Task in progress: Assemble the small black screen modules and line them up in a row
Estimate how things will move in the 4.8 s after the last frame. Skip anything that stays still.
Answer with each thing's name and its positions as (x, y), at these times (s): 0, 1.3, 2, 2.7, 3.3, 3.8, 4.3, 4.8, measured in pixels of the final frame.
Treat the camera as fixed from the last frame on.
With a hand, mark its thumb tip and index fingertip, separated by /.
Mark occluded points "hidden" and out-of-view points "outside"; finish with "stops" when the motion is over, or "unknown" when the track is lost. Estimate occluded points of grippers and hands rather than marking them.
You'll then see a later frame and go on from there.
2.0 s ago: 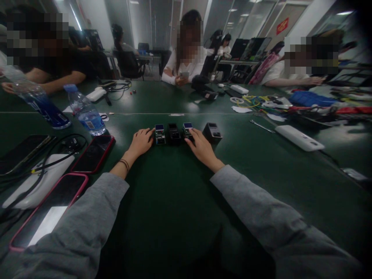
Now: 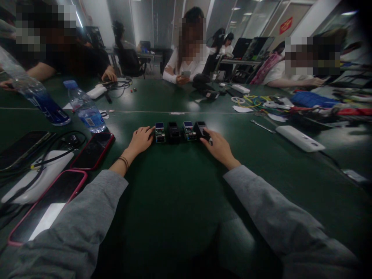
left hand: (152, 136)/(154, 128) (163, 139)/(159, 122) (151, 134)/(152, 129) stops

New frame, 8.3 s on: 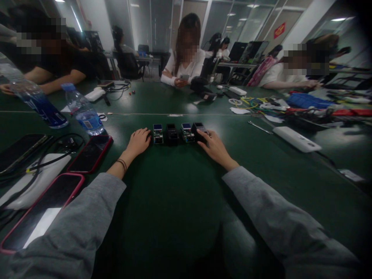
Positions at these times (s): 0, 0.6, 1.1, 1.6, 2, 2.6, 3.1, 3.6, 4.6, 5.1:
right hand: (199, 142)/(197, 130) (201, 141)/(199, 131) (200, 142)/(199, 131) (200, 142)/(199, 131) (201, 142)/(199, 131) (201, 141)/(199, 131) (201, 141)/(201, 131) (201, 141)/(205, 128) stops

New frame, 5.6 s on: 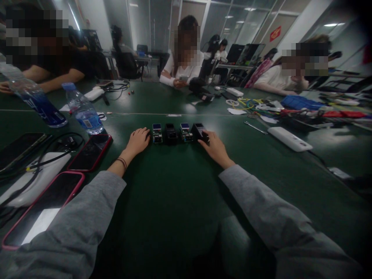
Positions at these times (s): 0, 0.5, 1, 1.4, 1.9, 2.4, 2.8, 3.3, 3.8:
right hand: (199, 140)/(202, 131) (211, 135)/(211, 130) (205, 135)/(211, 129) (211, 132)/(212, 132) (213, 133)/(213, 133) (205, 136)/(215, 131) (203, 137)/(211, 133) stops

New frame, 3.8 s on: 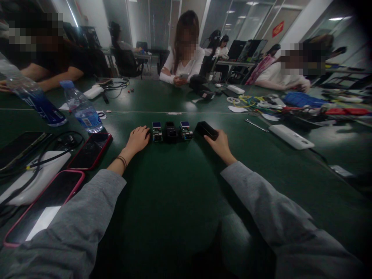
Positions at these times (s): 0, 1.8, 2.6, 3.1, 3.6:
black cased screen module: (206, 130) (339, 198) stops
right hand: (204, 134)/(211, 132) (230, 148)/(234, 137) (187, 132)/(189, 125) (184, 134)/(191, 125) (193, 126)/(190, 129)

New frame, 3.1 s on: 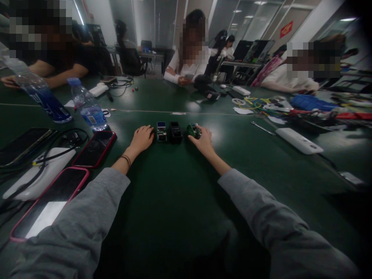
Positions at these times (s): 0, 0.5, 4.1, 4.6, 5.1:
green circuit board screen module: (194, 132) (191, 133) hidden (364, 205) (364, 205)
right hand: (189, 135)/(195, 126) (198, 127)/(195, 130) unknown

